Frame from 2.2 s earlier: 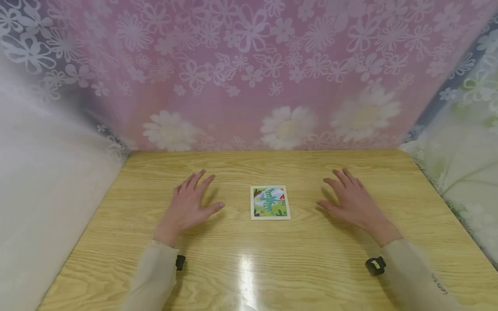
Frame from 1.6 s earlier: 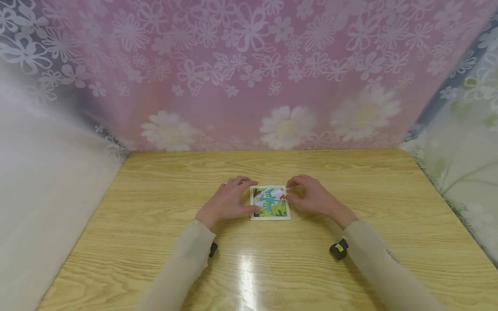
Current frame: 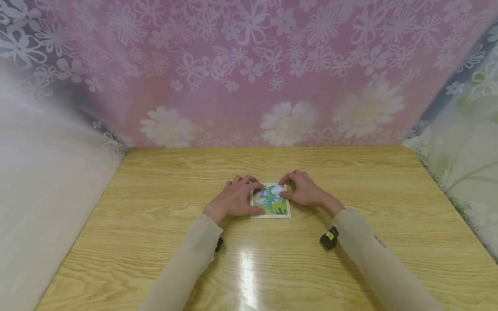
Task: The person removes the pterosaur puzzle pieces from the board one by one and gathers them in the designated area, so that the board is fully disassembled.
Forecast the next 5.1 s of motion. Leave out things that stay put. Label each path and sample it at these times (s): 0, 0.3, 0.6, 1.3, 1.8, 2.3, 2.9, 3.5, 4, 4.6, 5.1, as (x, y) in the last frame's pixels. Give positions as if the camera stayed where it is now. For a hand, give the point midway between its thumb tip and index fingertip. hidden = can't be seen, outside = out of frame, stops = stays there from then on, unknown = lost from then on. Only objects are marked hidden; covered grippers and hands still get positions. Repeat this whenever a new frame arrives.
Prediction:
white and red puzzle piece: (279, 190) (279, 190) (279, 190) (279, 190) (278, 189) (278, 188) (291, 183) (311, 177) (320, 176) stops
right hand: (284, 189) (284, 190) (284, 189) (284, 189) (284, 189) (285, 186) (296, 179) (317, 172) (326, 171) (329, 170) (316, 179)

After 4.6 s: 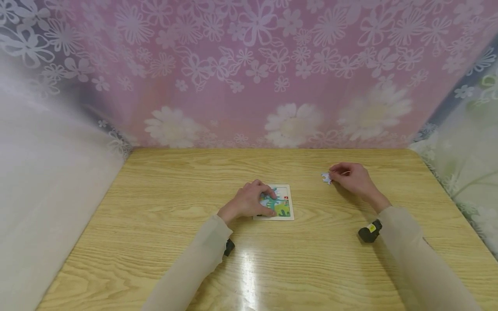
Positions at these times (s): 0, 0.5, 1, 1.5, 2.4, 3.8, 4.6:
right hand: (334, 172) (320, 181) (301, 193) (291, 200) stops

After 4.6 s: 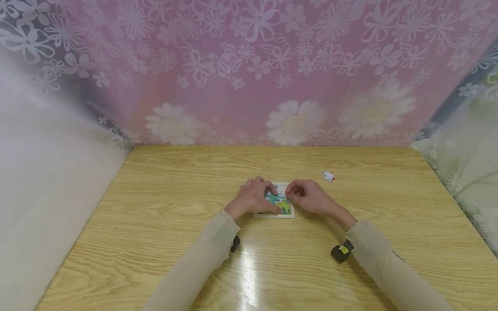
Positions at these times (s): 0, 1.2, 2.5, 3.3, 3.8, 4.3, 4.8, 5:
teal and red puzzle piece: (283, 197) (283, 195) (327, 185) (344, 177) stops
right hand: (292, 195) (292, 194) (337, 182) (353, 172) (352, 171) (349, 174) (330, 186) (321, 192)

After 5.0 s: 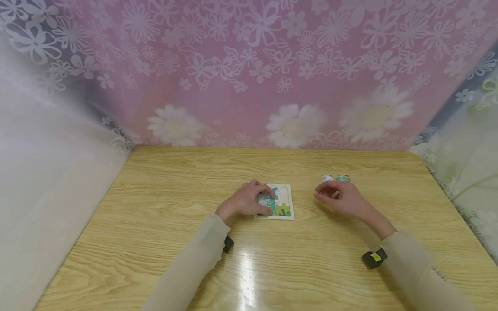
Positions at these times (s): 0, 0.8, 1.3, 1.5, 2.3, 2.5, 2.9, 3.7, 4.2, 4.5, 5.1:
green foliage puzzle piece: (285, 210) (285, 210) (285, 210) (284, 210) (283, 209) (283, 208) (283, 209) (295, 204) (310, 199) (322, 191) (345, 182)
right hand: (320, 194) (297, 206) (290, 209) (290, 209) (289, 208) (290, 208) (290, 206) (300, 198) (316, 191) (329, 185) (352, 176)

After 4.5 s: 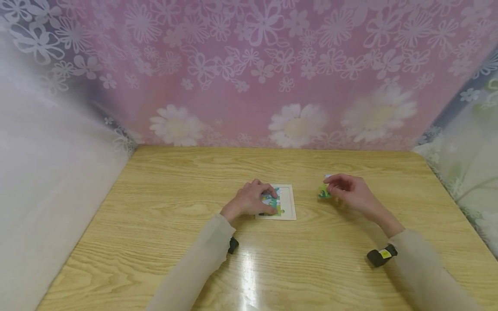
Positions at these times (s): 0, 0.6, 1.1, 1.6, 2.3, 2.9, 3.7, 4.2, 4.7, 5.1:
green foliage puzzle piece: (324, 192) (348, 183) (360, 179) (366, 177) stops
left hand: (282, 205) (282, 205) (282, 205) (282, 205) (278, 200) (275, 195) stops
right hand: (331, 185) (355, 176) (366, 171) (370, 170) (367, 172) (331, 181) (295, 190) (287, 192) stops

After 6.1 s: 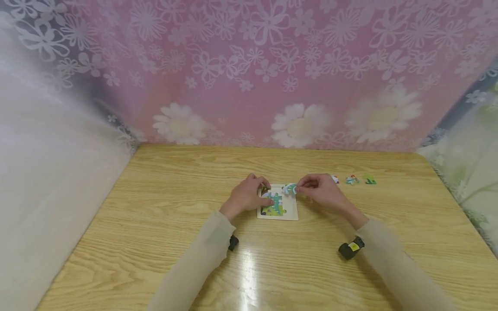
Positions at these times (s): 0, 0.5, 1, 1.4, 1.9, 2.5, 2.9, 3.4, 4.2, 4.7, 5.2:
teal and white pterosaur head puzzle piece: (289, 188) (316, 188) (333, 194) (336, 194) stops
left hand: (277, 196) (277, 205) stops
right hand: (301, 189) (328, 189) (344, 194) (347, 193) (345, 191) (319, 192) (302, 197) (289, 198) stops

